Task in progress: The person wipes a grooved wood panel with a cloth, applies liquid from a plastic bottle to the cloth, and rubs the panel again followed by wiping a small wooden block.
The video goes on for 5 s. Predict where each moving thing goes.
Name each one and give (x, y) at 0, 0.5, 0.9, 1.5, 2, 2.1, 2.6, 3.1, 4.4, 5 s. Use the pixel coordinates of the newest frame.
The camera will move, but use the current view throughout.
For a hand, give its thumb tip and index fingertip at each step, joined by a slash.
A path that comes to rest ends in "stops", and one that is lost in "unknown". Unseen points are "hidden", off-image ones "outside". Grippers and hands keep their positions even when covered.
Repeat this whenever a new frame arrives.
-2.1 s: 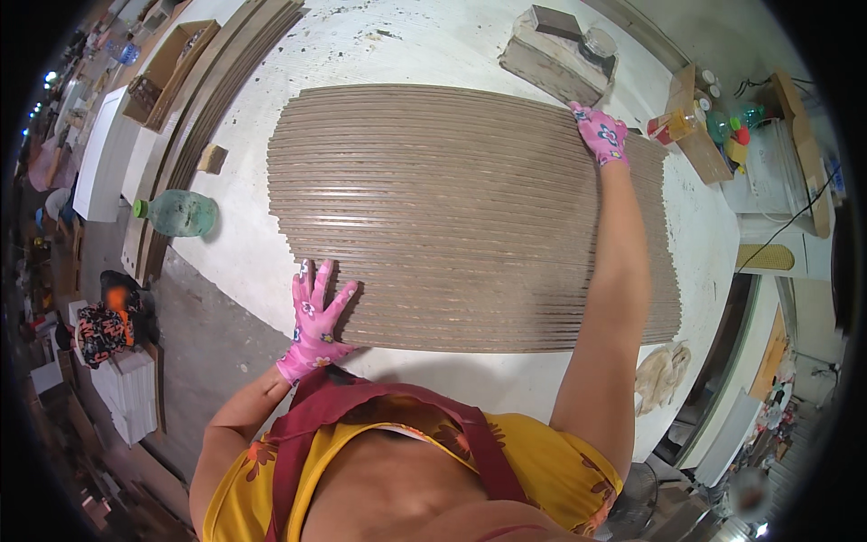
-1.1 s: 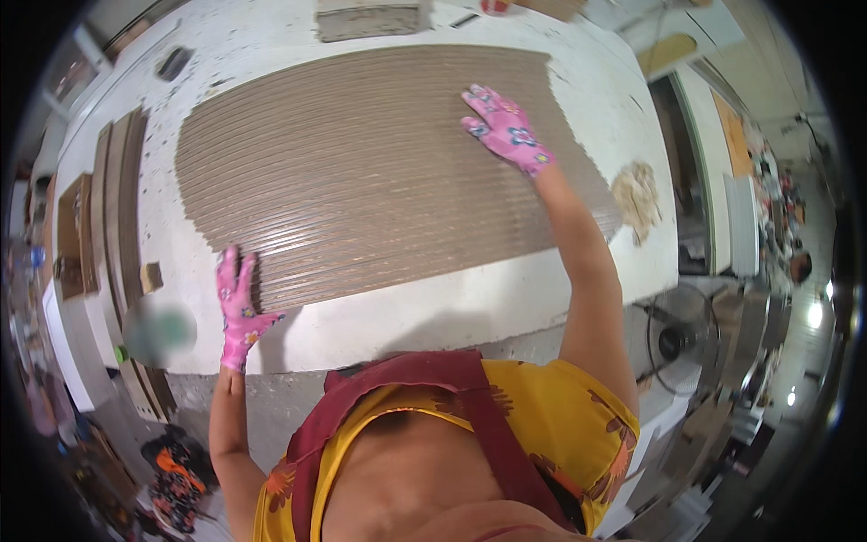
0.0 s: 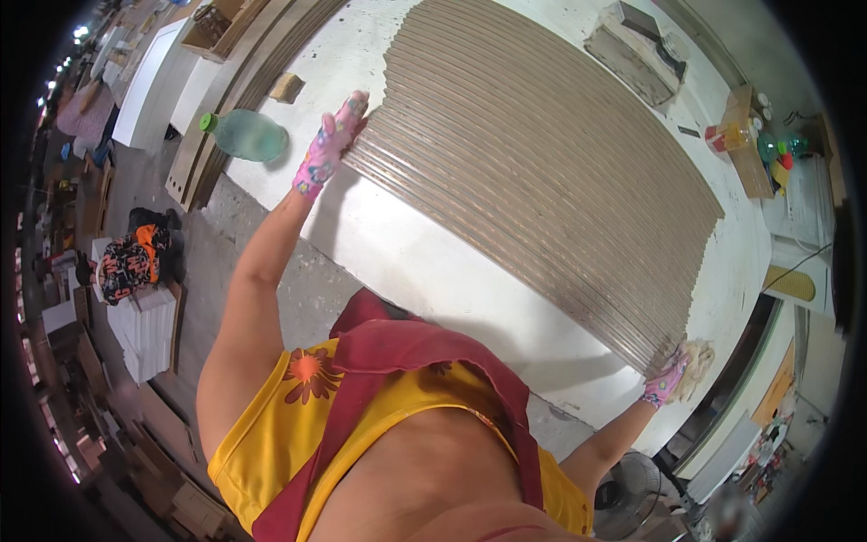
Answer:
batch of brown wooden slats: (528, 176) (535, 167) (531, 167) (527, 162) (528, 162) (530, 161) (525, 158) (560, 166) (552, 178) (534, 162)
left hand: (343, 117)/(362, 94) (343, 84)/(378, 80) (368, 48)/(394, 44) (377, 15)/(394, 18) (393, 19)/(421, 26) (391, 14)/(416, 18) outside outside (390, 16)/(397, 20) (336, 68)/(387, 70)
right hand: (688, 355)/(683, 341) (687, 345)/(683, 338) (696, 326)/(686, 332) (714, 296)/(703, 288) (712, 293)/(705, 294) (713, 295)/(706, 292) (725, 264)/(721, 267) (736, 246)/(736, 237) (711, 280)/(701, 277) (691, 342)/(695, 343)

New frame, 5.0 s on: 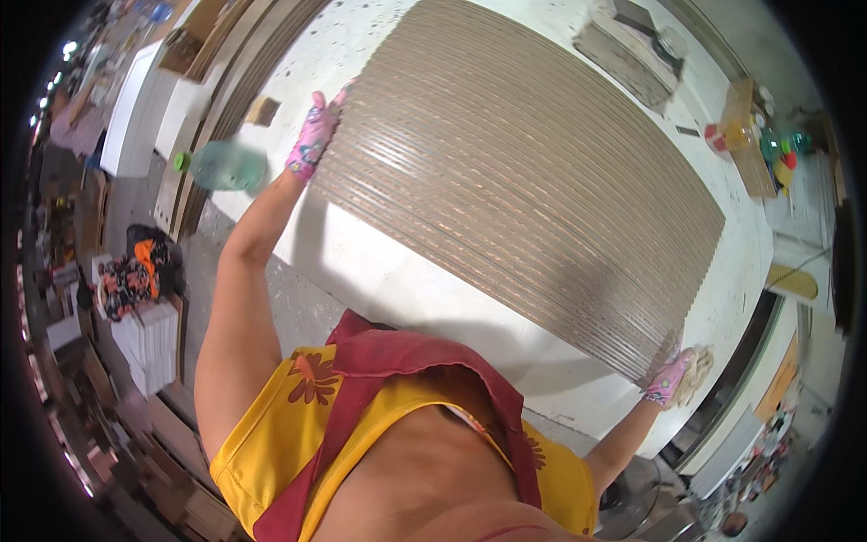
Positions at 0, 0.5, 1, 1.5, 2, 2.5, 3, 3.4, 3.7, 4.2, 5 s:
batch of brown wooden slats: (522, 176) (525, 167) (522, 174) (534, 174) (537, 172) (533, 177) (545, 175) (541, 180) (554, 183) (551, 166) (548, 186)
left hand: (307, 88)/(360, 87) (316, 88)/(361, 85) (293, 128)/(343, 115) (316, 114)/(326, 96) (535, 80)/(540, 41) (549, 58)/(549, 25) (519, 103)/(536, 68) (522, 108)/(541, 73) (529, 103)/(547, 71) (533, 99)/(543, 63) (480, 171)/(490, 145)
right hand: (692, 348)/(696, 347) (697, 346)/(689, 330) (666, 367)/(668, 358) (664, 364)/(674, 358) (605, 154)/(635, 135) (618, 133)/(644, 115) (605, 192)/(632, 168) (610, 177)/(640, 156) unknown

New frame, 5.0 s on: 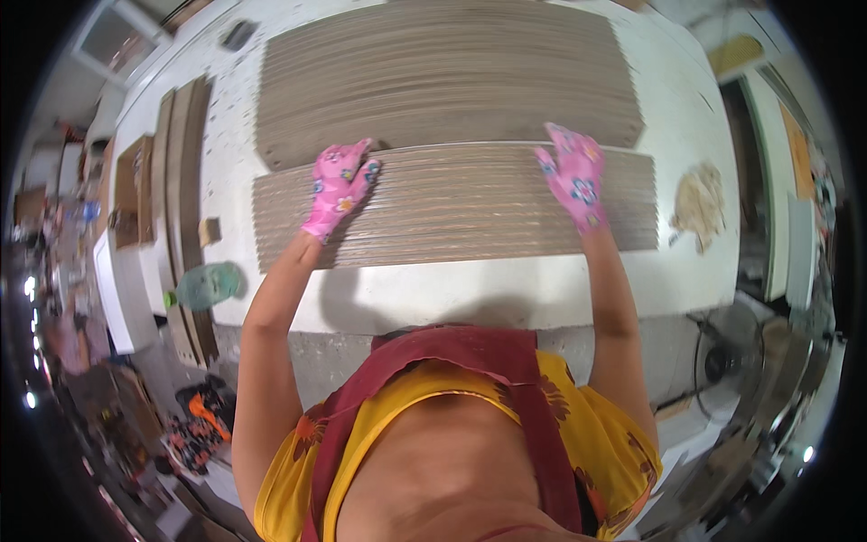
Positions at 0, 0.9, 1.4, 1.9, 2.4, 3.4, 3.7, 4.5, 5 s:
batch of brown wooden slats: (447, 135) (428, 149) (451, 145) (447, 141) (428, 132) (418, 134) stops
green-capped plastic bottle: (207, 286) (207, 286) (207, 286) (207, 286) (207, 286) (207, 286) (207, 286) (207, 286) (177, 273)
left hand: (370, 165)/(363, 141) (265, 246)/(241, 230) (223, 251)/(240, 227) (232, 244)/(240, 229) (253, 233)/(243, 220) (263, 231)/(254, 221) (244, 236)/(236, 225) (196, 298)/(176, 308) (155, 275)/(150, 266)
right hand: (537, 151)/(548, 131) (534, 238)/(541, 199) (647, 189)/(660, 172) (657, 190)/(647, 181) (574, 72)/(595, 50) (417, 83)/(422, 48) (434, 87)/(435, 52) (454, 273)/(442, 246) (444, 298)/(433, 279)

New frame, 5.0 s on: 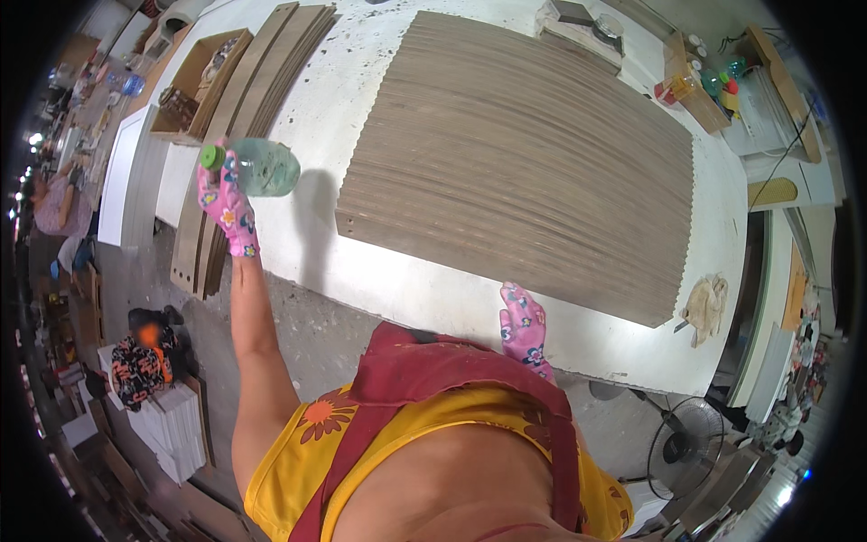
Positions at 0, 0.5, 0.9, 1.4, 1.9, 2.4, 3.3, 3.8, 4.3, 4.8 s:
green-capped plastic bottle: (257, 167) (341, 24) (357, 22) (364, 10) stops
small gray-faced block: (277, 154) (277, 154) (277, 154) (277, 154) (289, 146) (318, 151) (286, 266) (199, 234) (192, 228) (195, 207)
brown stained jar: (176, 104) (176, 104) (176, 104) (176, 104) (176, 104) (176, 104) (176, 104) (176, 104) (169, 111) (252, 38)
left hand: (228, 156)/(225, 144) (337, 9)/outside (342, 4)/outside (273, 145)/(245, 125) (281, 149)/(261, 150) (317, 159)/(286, 147) (292, 276)/(276, 262) (199, 248)/(184, 230) (186, 240)/(179, 223) (193, 218)/(182, 201)
right hand: (504, 313)/(503, 292) (505, 324)/(503, 303) (504, 327)/(503, 303) (516, 319)/(510, 301) (522, 313)/(516, 294) (525, 313)/(520, 296) (383, 231)/(359, 218) (186, 105)/(183, 73) (166, 92)/(169, 73) (301, 7)/outside

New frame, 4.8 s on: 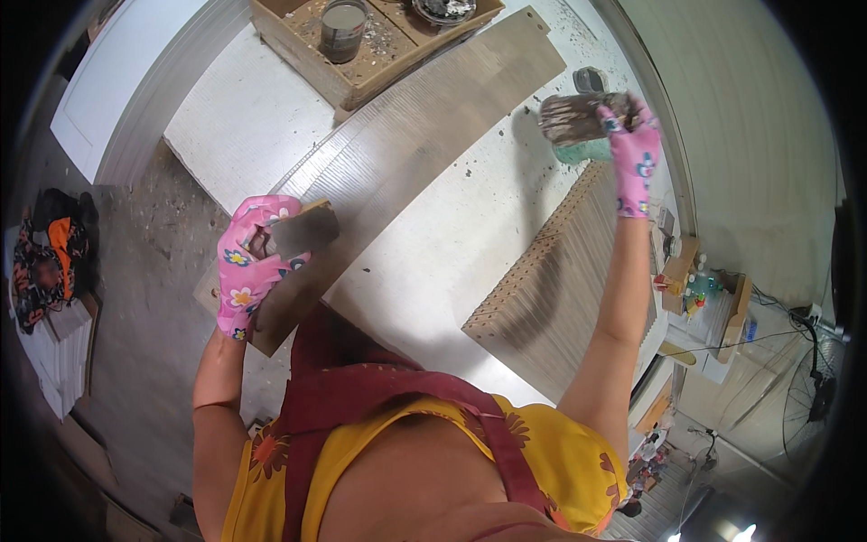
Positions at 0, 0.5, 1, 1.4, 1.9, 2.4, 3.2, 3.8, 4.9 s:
small gray-faced block: (303, 229) (304, 221) (300, 218) (306, 213) (317, 173) (320, 177) (306, 114) (309, 31) (325, 27)
brown stained jar: (580, 118) (518, 123) stops
thin metal scraper blade: hidden hidden outside outside (367, 12) (362, 10) (373, 13) (370, 13) (382, 29)
left hand: (307, 258)/(288, 213) (307, 249)/(291, 202) (300, 245)/(282, 200) (301, 237)/(286, 191) (309, 201)/(301, 155) (314, 204)/(305, 156) (304, 143)/(287, 95) (315, 53)/(294, 21) (323, 53)/(307, 18)
right hand: (599, 105)/(623, 91) (550, 93)/(577, 66) outside outside (378, 8)/(380, 5) (371, 3)/outside (382, 2)/(388, 5) (406, 11)/(399, 9) (397, 36)/(395, 29)

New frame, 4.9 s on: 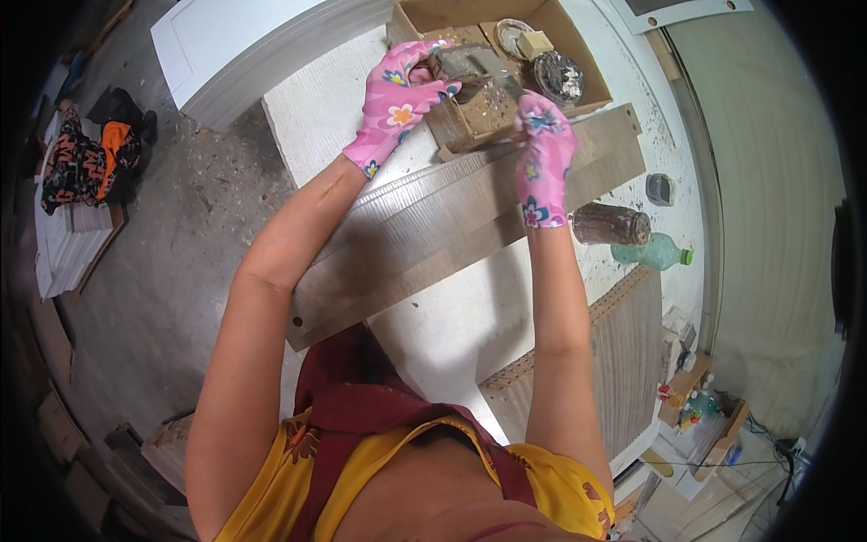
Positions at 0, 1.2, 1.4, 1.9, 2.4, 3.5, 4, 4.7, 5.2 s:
small gray-faced block: (459, 64) (467, 75) (475, 79) (477, 86) (477, 96) (467, 99) (463, 100) (462, 106) (455, 104)
thin metal scraper blade: (509, 87) (525, 87) (492, 98) (497, 105) (523, 106) (493, 124) (518, 112) (492, 123) (528, 123)
left hand: (451, 88)/(447, 48) (455, 96)/(450, 56) (449, 97)/(454, 56) (452, 107)/(456, 63) (451, 118)/(458, 73) (443, 120)/(451, 74) (439, 121)/(448, 78) (434, 128)/(438, 78) (440, 128)/(446, 84)
right hand: (521, 98)/(520, 91) (545, 111)/(543, 104) (511, 113)/(510, 103) (517, 120)/(512, 110) (541, 130)/(539, 120) (515, 141)/(513, 129) (533, 134)/(531, 125) (511, 142)/(511, 132) (545, 153)/(544, 141)

